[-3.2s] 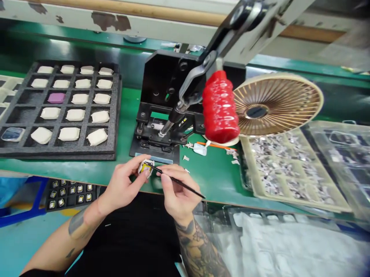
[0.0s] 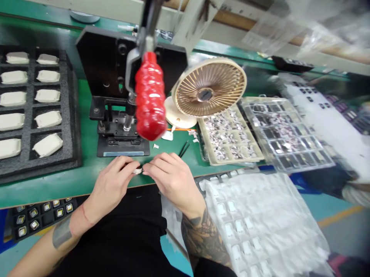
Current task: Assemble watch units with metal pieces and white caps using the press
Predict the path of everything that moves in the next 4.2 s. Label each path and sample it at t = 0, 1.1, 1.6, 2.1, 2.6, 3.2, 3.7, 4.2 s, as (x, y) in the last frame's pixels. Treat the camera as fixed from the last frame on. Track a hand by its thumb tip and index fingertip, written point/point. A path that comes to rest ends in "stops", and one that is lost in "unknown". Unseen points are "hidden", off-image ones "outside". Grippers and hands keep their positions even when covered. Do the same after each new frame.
silver watch unit: (137, 170) hidden (116, 165) (122, 161) (120, 159) (128, 165) (115, 157) (113, 167)
white watch cap: hidden hidden (234, 193) (141, 167) (126, 160) (127, 164) (115, 156) (113, 165)
right hand: (144, 169)/(141, 170) (214, 196)/(215, 187) (232, 196)/(230, 187) (143, 172)/(140, 164) (131, 165)/(126, 157) (134, 163)/(128, 159) (153, 145)/(158, 118) unknown

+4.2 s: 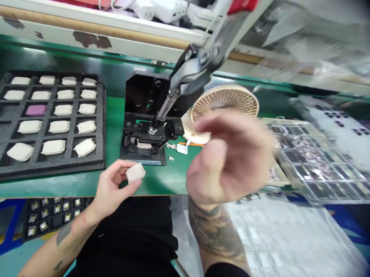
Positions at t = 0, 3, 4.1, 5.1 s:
black tweezers: hidden (198, 185) (181, 177) (201, 163)
silver watch unit: hidden hidden (143, 165) (149, 173)

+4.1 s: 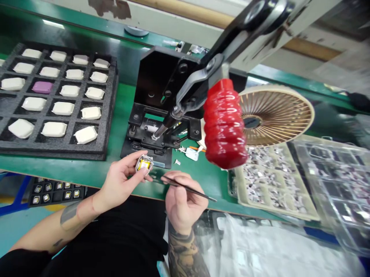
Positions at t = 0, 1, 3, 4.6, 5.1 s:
black tweezers: (186, 188) (208, 173) (200, 178) stops
silver watch unit: (145, 164) (146, 173) (148, 176) (149, 178) (149, 174)
left hand: (149, 170)/(149, 155) (149, 177)/(149, 160) (150, 181)/(147, 170) (152, 180)/(148, 186) unknown
right hand: (176, 184)/(175, 179) (209, 185)/(201, 173) (293, 194)/(282, 186) (149, 186)/(153, 171) (261, 258)/(256, 244)

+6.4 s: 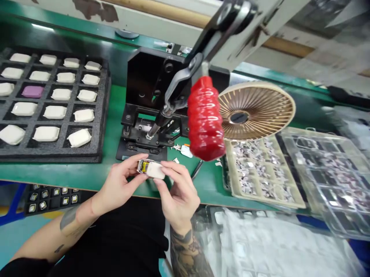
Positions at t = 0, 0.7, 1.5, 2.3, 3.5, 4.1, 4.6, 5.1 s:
press lever with red handle: (205, 119) (205, 119) outside outside hidden (197, 122) hidden hidden
silver watch unit: hidden hidden (143, 143) (145, 148) outside outside stops
silver watch unit: (145, 166) (150, 179) (130, 167) (128, 171) (133, 141) hidden hidden outside
white watch cap: hidden hidden (143, 143) (145, 147) outside outside stops
white watch cap: (156, 170) (150, 178) (131, 165) (128, 170) (133, 140) hidden hidden outside
left hand: (148, 175)/(149, 156) (147, 180)/(154, 175) (135, 172)/(135, 155) (129, 174)/(134, 158) outside (57, 147)/(56, 138) (150, 146)/(151, 143) (13, 151)/(12, 136)
right hand: (158, 177)/(161, 168) (156, 178)/(153, 177) (165, 137)/(166, 125) (152, 155)/(143, 139) unknown

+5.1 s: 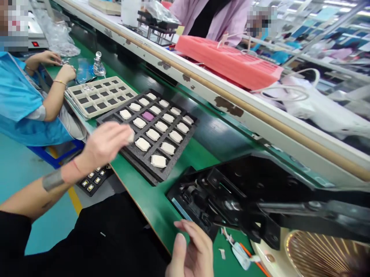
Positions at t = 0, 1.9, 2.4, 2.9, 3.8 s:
black foam tray: (150, 131) (195, 120) (223, 135) (268, 158) hidden
left hand: (127, 144)/(133, 137) (187, 84)/(184, 86) unknown
right hand: (179, 233)/(182, 227) (185, 238)/(187, 230) unknown

